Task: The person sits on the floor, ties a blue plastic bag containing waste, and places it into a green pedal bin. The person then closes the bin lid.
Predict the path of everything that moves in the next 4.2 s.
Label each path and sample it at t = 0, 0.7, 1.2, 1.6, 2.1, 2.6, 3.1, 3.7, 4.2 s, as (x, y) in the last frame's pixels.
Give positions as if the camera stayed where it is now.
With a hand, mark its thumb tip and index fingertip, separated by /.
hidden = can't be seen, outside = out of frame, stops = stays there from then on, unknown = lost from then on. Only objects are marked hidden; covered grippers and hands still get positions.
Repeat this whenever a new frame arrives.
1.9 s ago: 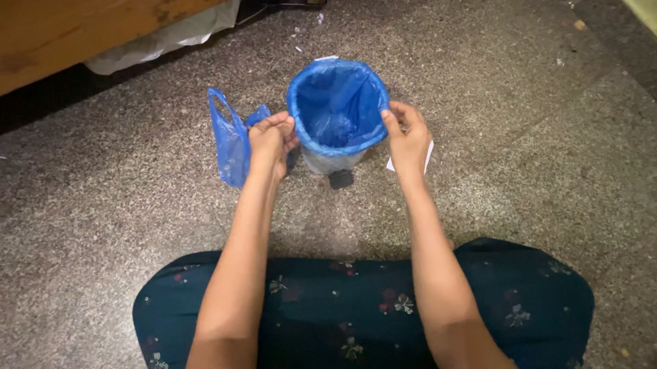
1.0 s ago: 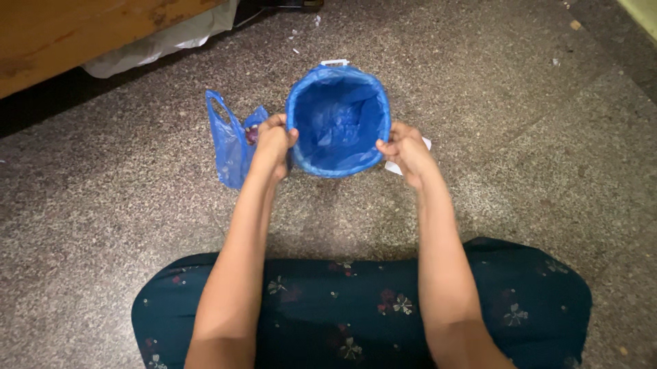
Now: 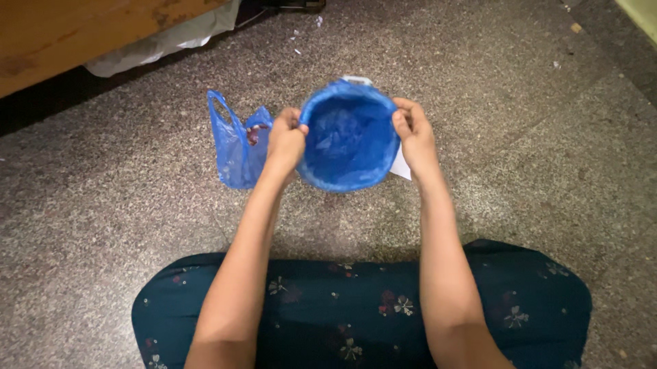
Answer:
pedal bin with blue liner: (347, 135) (348, 139) (352, 145) (348, 146) (355, 143) (361, 150) (359, 146) (350, 121) (336, 112)
left hand: (306, 127)/(307, 118) (307, 127)/(299, 115) (317, 130)/(310, 118) (317, 115)/(317, 100) (326, 114)/(326, 100) (339, 121)/(342, 107) (337, 117)/(339, 101) (322, 121)/(295, 72) (306, 113)/(283, 81)
right hand: (396, 114)/(394, 104) (394, 114)/(395, 108) (403, 121)/(403, 117) (395, 116)/(396, 114) (338, 144)/(339, 134) (325, 147)/(336, 123) (345, 144)/(357, 118) (331, 143)/(333, 135) (348, 122)/(341, 117)

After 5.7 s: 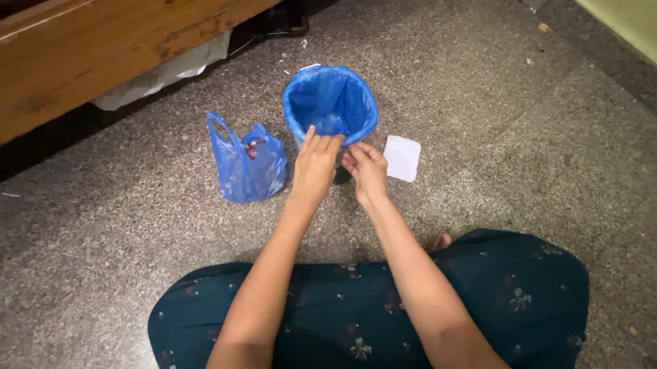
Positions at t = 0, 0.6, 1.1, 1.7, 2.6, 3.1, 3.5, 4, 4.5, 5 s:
pedal bin with blue liner: (330, 117) (330, 116) (332, 118) (334, 119) (362, 107) (364, 105) (351, 112) (350, 114) (355, 109) (355, 119)
left hand: (330, 162)/(342, 137) (330, 154)/(344, 137) (326, 160)/(344, 140) (324, 161)/(344, 140) (248, 133)/(249, 124) (320, 145)/(313, 123) (327, 139)/(308, 140) (327, 143)/(309, 142) (300, 141)/(290, 135) (214, 155)/(208, 151)
right hand: (354, 147)/(353, 145) (366, 140)/(352, 143) (357, 136)/(354, 145) (361, 135)/(361, 141) (392, 126)/(388, 128) (349, 140)/(372, 118) (351, 161)/(356, 149) (353, 160)/(357, 153) (358, 145)/(364, 132) (272, 160)/(276, 148)

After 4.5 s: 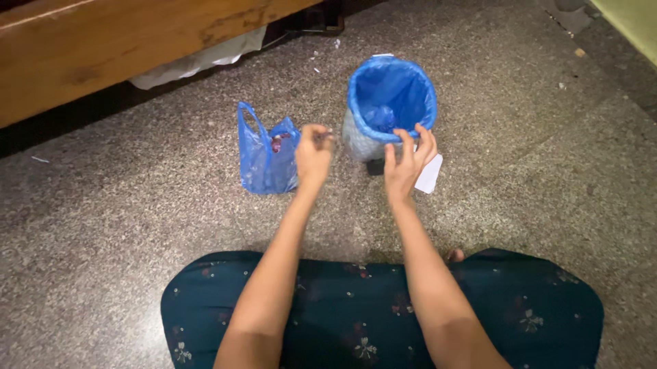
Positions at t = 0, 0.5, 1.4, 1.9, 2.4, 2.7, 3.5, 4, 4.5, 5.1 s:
blue plastic bag of waste: (270, 159) (274, 160) (276, 174) (282, 184) (285, 170) (300, 161) (306, 167) (300, 167) stops
left hand: (330, 137)/(322, 129) (247, 142)/(241, 137) (240, 148)/(236, 150) (243, 166)/(243, 169) (241, 146)/(236, 142) (271, 145)/(265, 124) (274, 191)/(267, 137) (271, 192)/(260, 137) (276, 187)/(255, 151) (274, 184)/(262, 141)
right hand: (387, 146)/(395, 134) (302, 152)/(308, 141) (293, 140)/(298, 142) (303, 140)/(303, 145) (326, 138)/(328, 134) (344, 127)/(337, 133) (329, 169)/(342, 145) (342, 174)/(344, 148) (341, 167)/(331, 140) (329, 181)/(336, 133)

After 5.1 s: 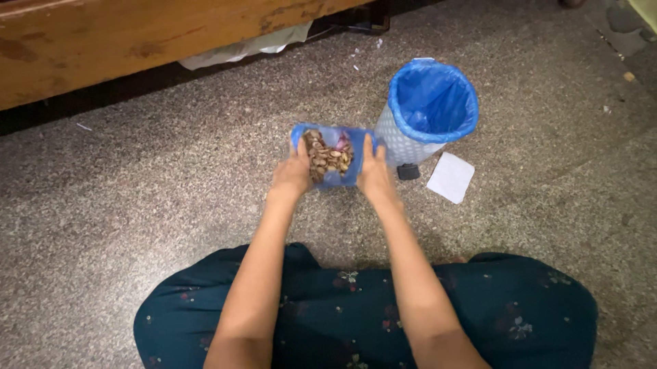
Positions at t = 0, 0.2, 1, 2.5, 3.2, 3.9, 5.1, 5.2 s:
blue plastic bag of waste: (333, 157) (333, 156) (329, 154) (332, 175) (332, 179) (337, 183) (333, 178) (331, 177)
left hand: (305, 175)/(298, 133) (308, 176)/(301, 135) (292, 154)/(290, 116) (344, 150)/(344, 152) (336, 163)/(339, 145) (345, 163)/(342, 147) (334, 157)/(326, 148) (331, 155)/(325, 146)
right hand: (359, 178)/(370, 132) (361, 171)/(372, 133) (362, 146)/(367, 127) (356, 145)/(356, 141) (351, 143)/(354, 142) (352, 144)/(353, 141) (346, 161)/(350, 133) (345, 155)/(355, 143)

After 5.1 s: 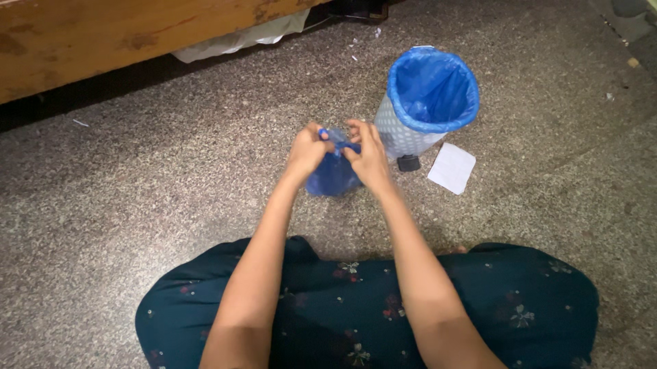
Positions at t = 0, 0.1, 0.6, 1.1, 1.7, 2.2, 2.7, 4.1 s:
left hand: (333, 147)/(325, 138) (330, 145)/(324, 135) (324, 130)/(323, 132) (314, 136)/(319, 136) (307, 137)/(302, 138) (301, 137)/(304, 138) (296, 138)/(299, 140) (340, 149)/(332, 133)
right hand: (345, 151)/(349, 122) (344, 145)/(354, 133) (338, 145)/(337, 144) (354, 141)/(354, 146) (355, 146)/(355, 150) (357, 147)/(356, 149) (359, 148)/(358, 153) (344, 144)/(346, 139)

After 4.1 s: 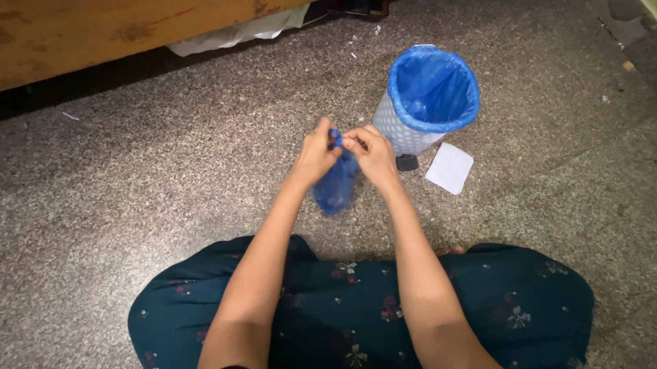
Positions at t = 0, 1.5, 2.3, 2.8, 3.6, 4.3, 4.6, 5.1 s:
blue plastic bag of waste: (334, 178) (336, 169) (336, 164) (337, 164) (335, 165) (337, 167) stops
left hand: (340, 147)/(332, 131) (334, 141)/(335, 142) (327, 140)/(326, 142) (324, 141)/(323, 142) (321, 146)/(318, 145) (334, 156)/(335, 138) (341, 157)/(341, 145) (340, 157)/(339, 148)
right hand: (344, 142)/(347, 137) (340, 149)/(341, 142) (351, 140)/(352, 147) (352, 144)/(354, 152) (354, 149)/(355, 156) (352, 156)/(351, 149) (350, 153)/(349, 151) (354, 150)/(353, 149)

